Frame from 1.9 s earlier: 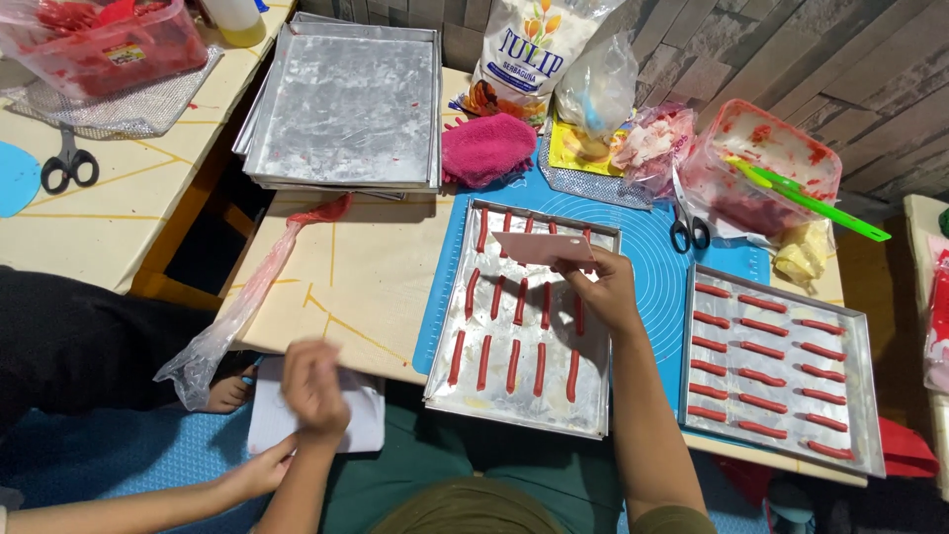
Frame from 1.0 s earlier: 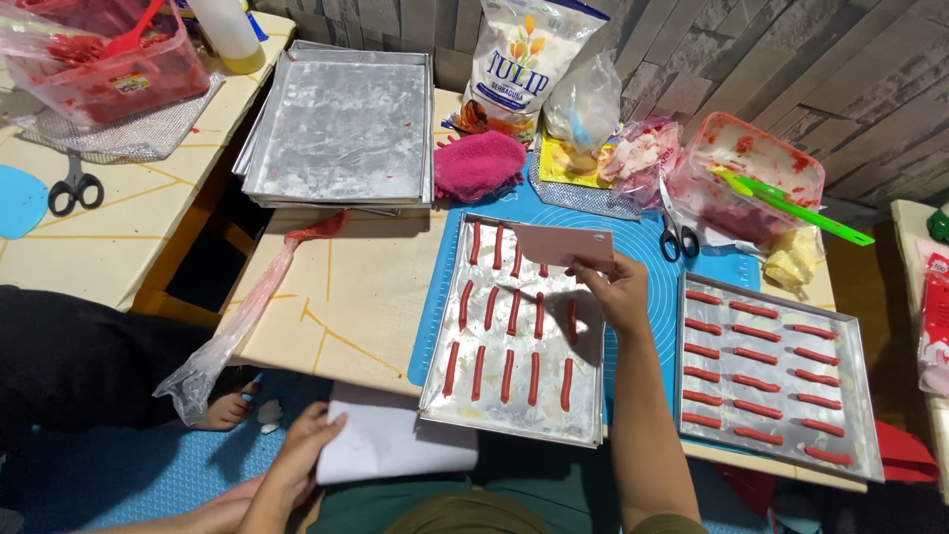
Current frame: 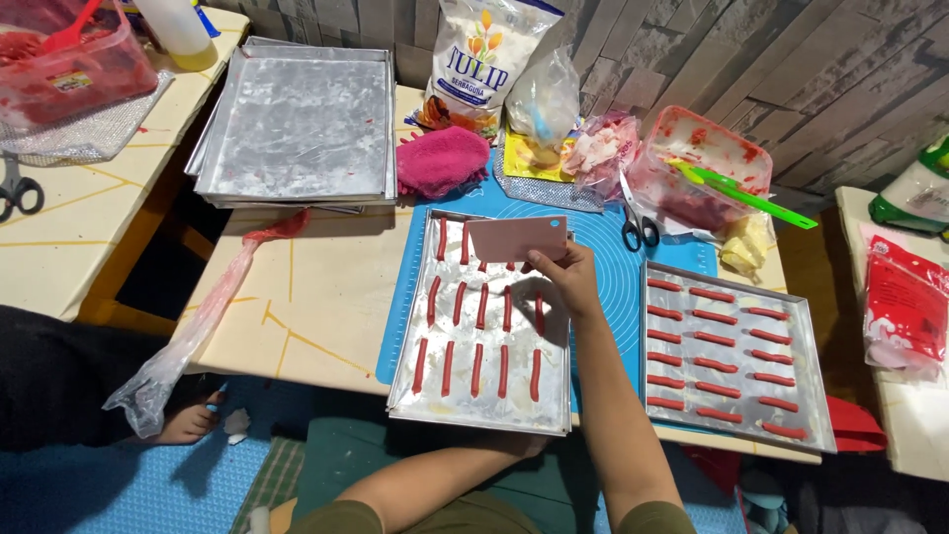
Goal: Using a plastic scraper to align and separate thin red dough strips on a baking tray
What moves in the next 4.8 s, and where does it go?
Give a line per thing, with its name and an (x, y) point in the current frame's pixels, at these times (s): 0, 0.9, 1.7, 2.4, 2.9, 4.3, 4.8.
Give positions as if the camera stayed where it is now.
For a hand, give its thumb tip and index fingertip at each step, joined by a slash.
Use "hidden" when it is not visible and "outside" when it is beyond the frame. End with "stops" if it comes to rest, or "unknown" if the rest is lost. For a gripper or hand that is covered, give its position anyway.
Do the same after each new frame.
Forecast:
pink plastic scraper: (519, 239) (479, 300) (449, 326) (453, 326) (456, 325) (475, 292) (454, 278)
left hand: (567, 455)/(558, 457) (368, 329)/(378, 329) (408, 335)/(413, 288) (412, 338)/(414, 289) (415, 339)/(418, 291) (414, 344)/(412, 289) (426, 321)/(424, 283)
right hand: (525, 255)/(533, 255) (499, 313)/(496, 304) (466, 322)/(455, 329) (470, 322)/(462, 328) (474, 320)/(465, 326) (487, 299)/(493, 282) (459, 288)/(471, 260)

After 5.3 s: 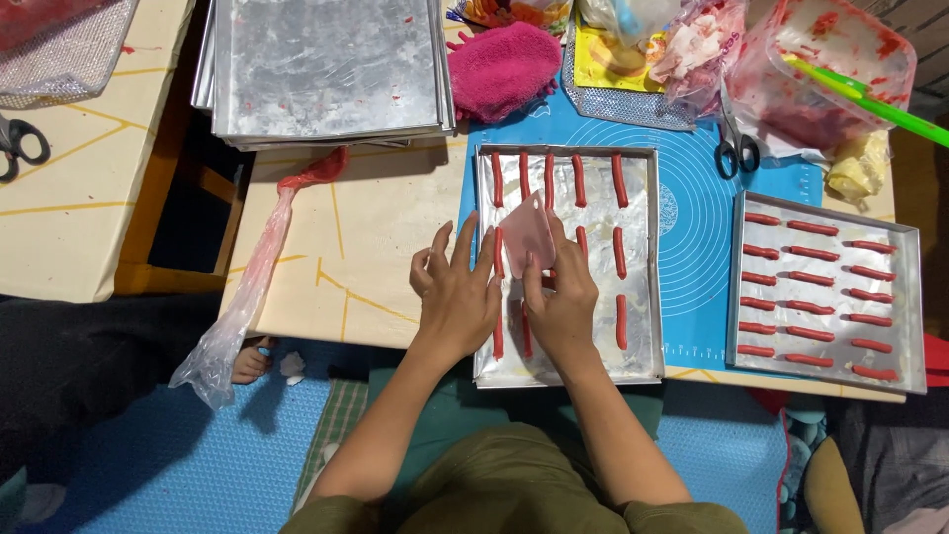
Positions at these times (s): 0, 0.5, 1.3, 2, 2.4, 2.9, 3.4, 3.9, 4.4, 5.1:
pink plastic scraper: (526, 236) (541, 229) (544, 239) (534, 249) (530, 249) (548, 247) (604, 242) (640, 250) (662, 260) (695, 288)
left hand: (495, 276)/(494, 232) (505, 273)/(490, 229) (504, 302)/(489, 255) (513, 298)/(488, 249) (513, 299)/(491, 250) (512, 298)/(491, 251) (482, 279)/(473, 282) (515, 286)/(494, 226) (518, 288)/(493, 207) (451, 244)/(448, 260)
right hand: (532, 249)/(551, 212) (555, 252)/(570, 212) (553, 263)/(563, 233) (538, 268)/(556, 230) (534, 268)/(552, 230) (557, 268)/(565, 238) (623, 264)/(617, 255) (664, 271)/(657, 266) (685, 282)/(680, 273) (720, 314)/(719, 304)

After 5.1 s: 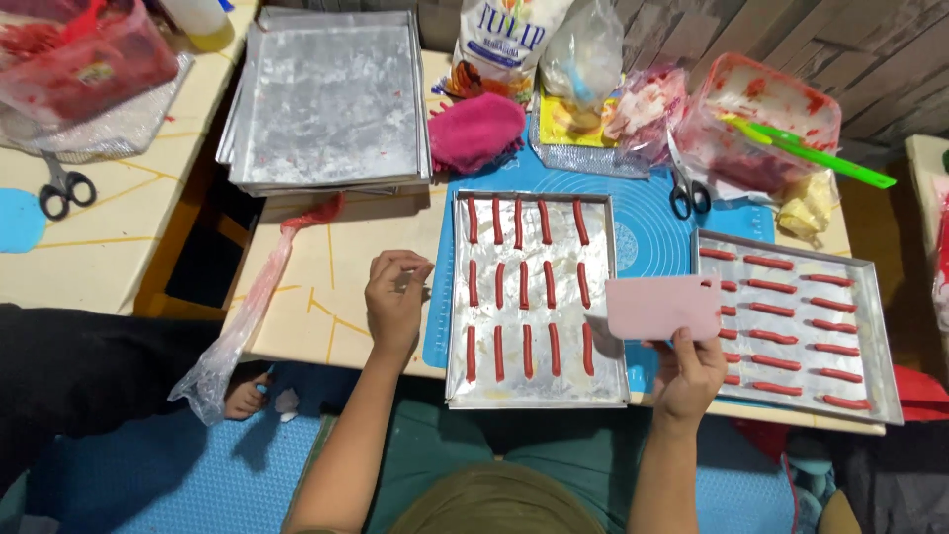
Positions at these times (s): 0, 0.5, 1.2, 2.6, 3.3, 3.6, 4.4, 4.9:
pink plastic scraper: (663, 307) (647, 316) (637, 311) (633, 308) (644, 314) (674, 319) (516, 289) (500, 293)
left hand: (435, 263)/(433, 277) (407, 254)/(432, 270) (417, 256)/(426, 270) (505, 72)/(504, 83) (516, 147)/(509, 62) (416, 354)/(473, 306) (424, 303)/(435, 270) (433, 310)/(439, 274)
right hand: (687, 330)/(686, 321) (676, 336)/(675, 323) (670, 323)/(664, 319) (666, 317)/(658, 316) (678, 323)/(669, 319) (702, 325)/(687, 311) (532, 296)/(525, 290) (518, 293)/(501, 290)

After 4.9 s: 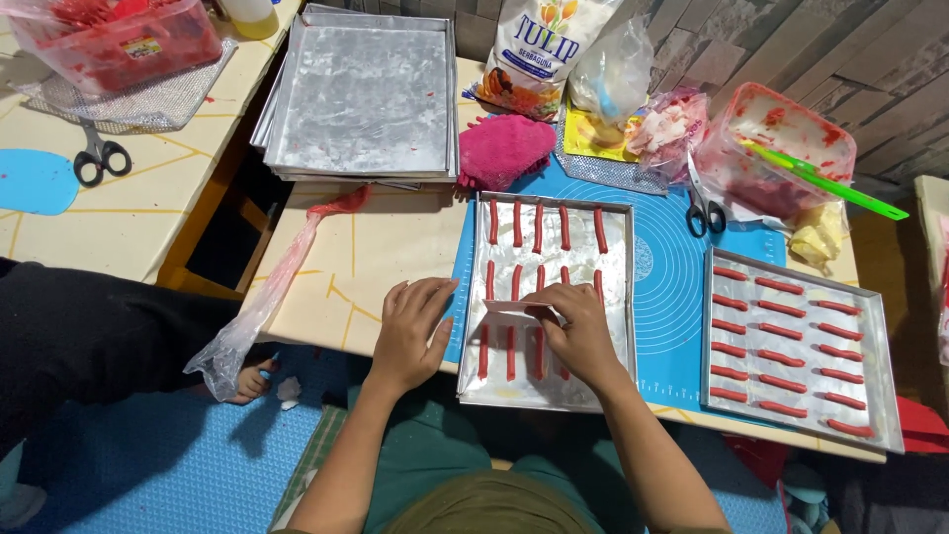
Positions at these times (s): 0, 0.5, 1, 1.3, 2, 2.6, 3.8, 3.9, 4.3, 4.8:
pink plastic scraper: (519, 307) (536, 307) (521, 321) (536, 324) (577, 423) stops
left hand: (452, 319)/(460, 284) (457, 324)/(461, 285) (457, 323)/(462, 285) (458, 324)/(462, 286) (468, 334)/(453, 283) stops
right hand: (536, 309)/(520, 304) (557, 309)/(544, 309) (539, 321)/(524, 322) (559, 324)/(548, 328) (597, 454)/(581, 424) (590, 439)/(573, 417) (595, 445)/(577, 417) stops

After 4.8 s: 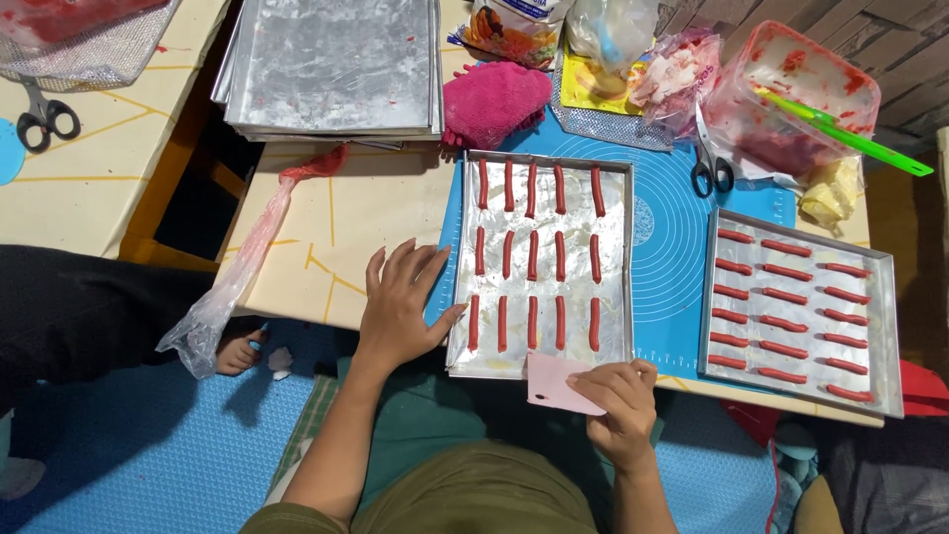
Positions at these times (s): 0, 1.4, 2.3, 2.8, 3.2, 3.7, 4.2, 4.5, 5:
pink plastic scraper: (566, 383) (538, 383) (534, 389) (522, 399) (513, 388) (506, 386) (510, 379) (508, 381) (506, 386)
left hand: (461, 305)/(443, 249) (465, 306)/(448, 248) (466, 309)/(448, 252) (468, 309)/(450, 252) (473, 330)/(487, 310) stops
right hand: (587, 411)/(569, 383) (559, 412)/(541, 384) (564, 408)/(540, 388) (545, 425)/(524, 400) (532, 406)/(515, 387) (520, 410)/(508, 387) (535, 406)/(513, 379) (527, 403)/(512, 382) (526, 407)/(511, 385)

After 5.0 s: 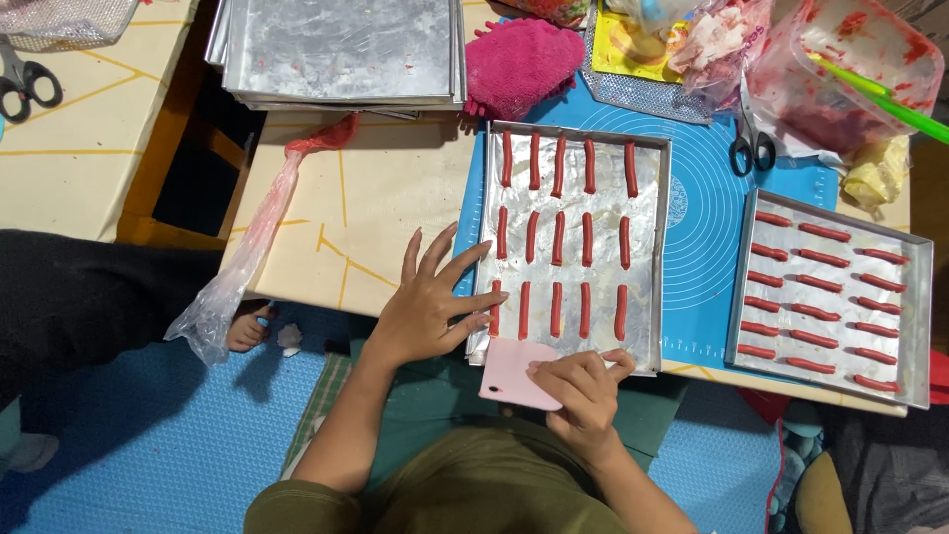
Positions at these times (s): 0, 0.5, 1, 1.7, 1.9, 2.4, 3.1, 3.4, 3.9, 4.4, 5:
pink plastic scraper: (522, 374) (522, 372) (529, 380) (626, 385) (622, 373) (616, 369) (624, 371) (624, 369) (667, 385) (668, 386) (663, 351)
left hand: (490, 315)/(502, 298) (490, 320)/(503, 299) (492, 318)/(504, 299) (511, 344)/(522, 289) (541, 361)/(582, 320) (561, 344)/(596, 306) (552, 352)/(589, 315) (551, 354)/(588, 316) (544, 350)/(585, 307) (596, 362)/(615, 307) (616, 389)/(607, 316)
right hand: (543, 395)/(528, 374) (543, 398)/(527, 376) (550, 401)/(533, 380) (651, 415)/(632, 387) (646, 403)/(628, 377) (635, 391)/(620, 373) (649, 397)/(630, 373) (648, 389)/(631, 374) (675, 394)/(672, 388) (692, 412)/(676, 392) (664, 367)/(686, 374)

